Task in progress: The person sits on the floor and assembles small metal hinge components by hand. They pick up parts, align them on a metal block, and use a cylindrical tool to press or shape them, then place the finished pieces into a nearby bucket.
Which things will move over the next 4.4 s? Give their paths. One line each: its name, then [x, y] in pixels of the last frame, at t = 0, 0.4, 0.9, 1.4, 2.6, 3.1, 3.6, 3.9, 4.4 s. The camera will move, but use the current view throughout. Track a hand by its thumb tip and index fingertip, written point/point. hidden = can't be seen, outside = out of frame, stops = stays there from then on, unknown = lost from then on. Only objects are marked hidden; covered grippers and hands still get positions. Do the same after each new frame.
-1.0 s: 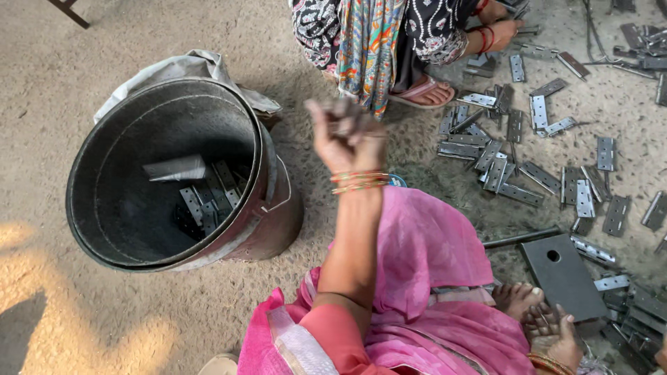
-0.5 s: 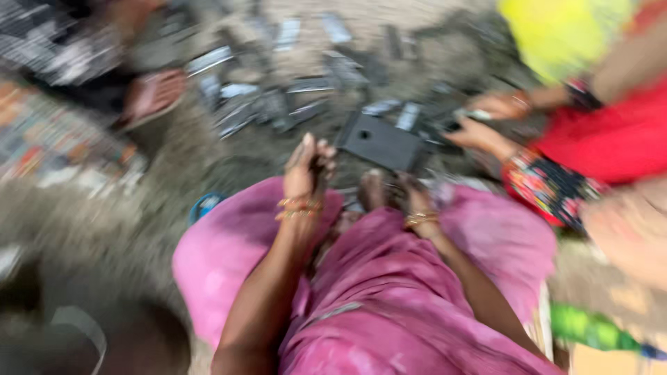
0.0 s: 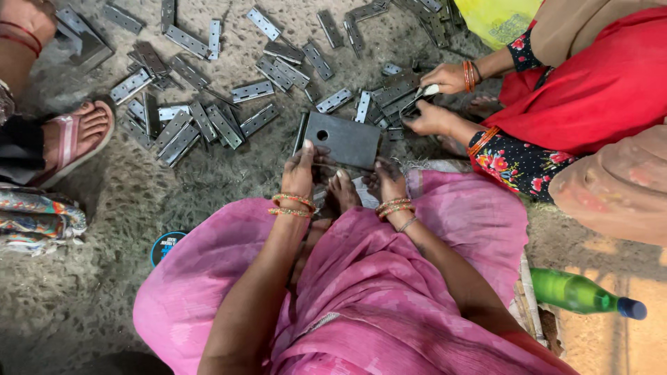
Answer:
metal hammer with rod handle: [300, 138] [300, 138] [300, 138] [300, 138] [287, 132] [325, 143] [257, 149] [327, 146] [325, 146]
steel hinge: hidden hidden [322, 103] [322, 103] [348, 136] [356, 135] [353, 133] [356, 141] [357, 140]
left hand: [306, 146]/[323, 156] [307, 151]/[323, 162] [310, 149]/[329, 162] [303, 149]/[318, 158] [291, 142]/[284, 150] [316, 161]/[308, 164] [301, 149]/[301, 152] [317, 166]/[308, 171] [316, 163]/[306, 167]
right hand: [375, 151]/[374, 145] [388, 121]/[392, 119] [399, 108]/[403, 106] [360, 121]/[366, 98] [346, 143]/[348, 135] [346, 144]/[348, 137] [346, 145]/[349, 138] [351, 152]/[352, 147] [351, 151]/[351, 145]

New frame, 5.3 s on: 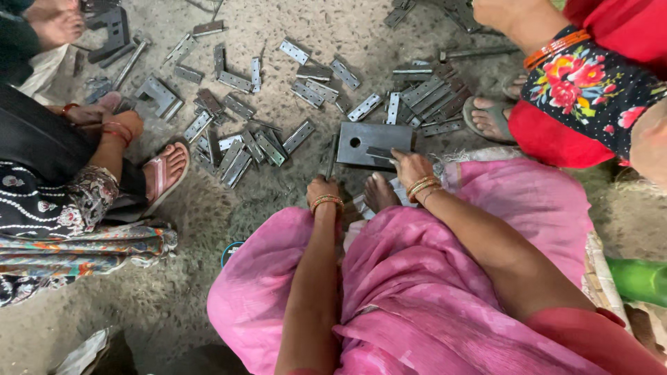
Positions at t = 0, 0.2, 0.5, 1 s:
steel hinge: [381, 155] [413, 151] [423, 144] [405, 162]
right hand: [391, 157]/[391, 145] [412, 144]/[415, 147] [419, 141]/[424, 139] [419, 149]/[425, 132]

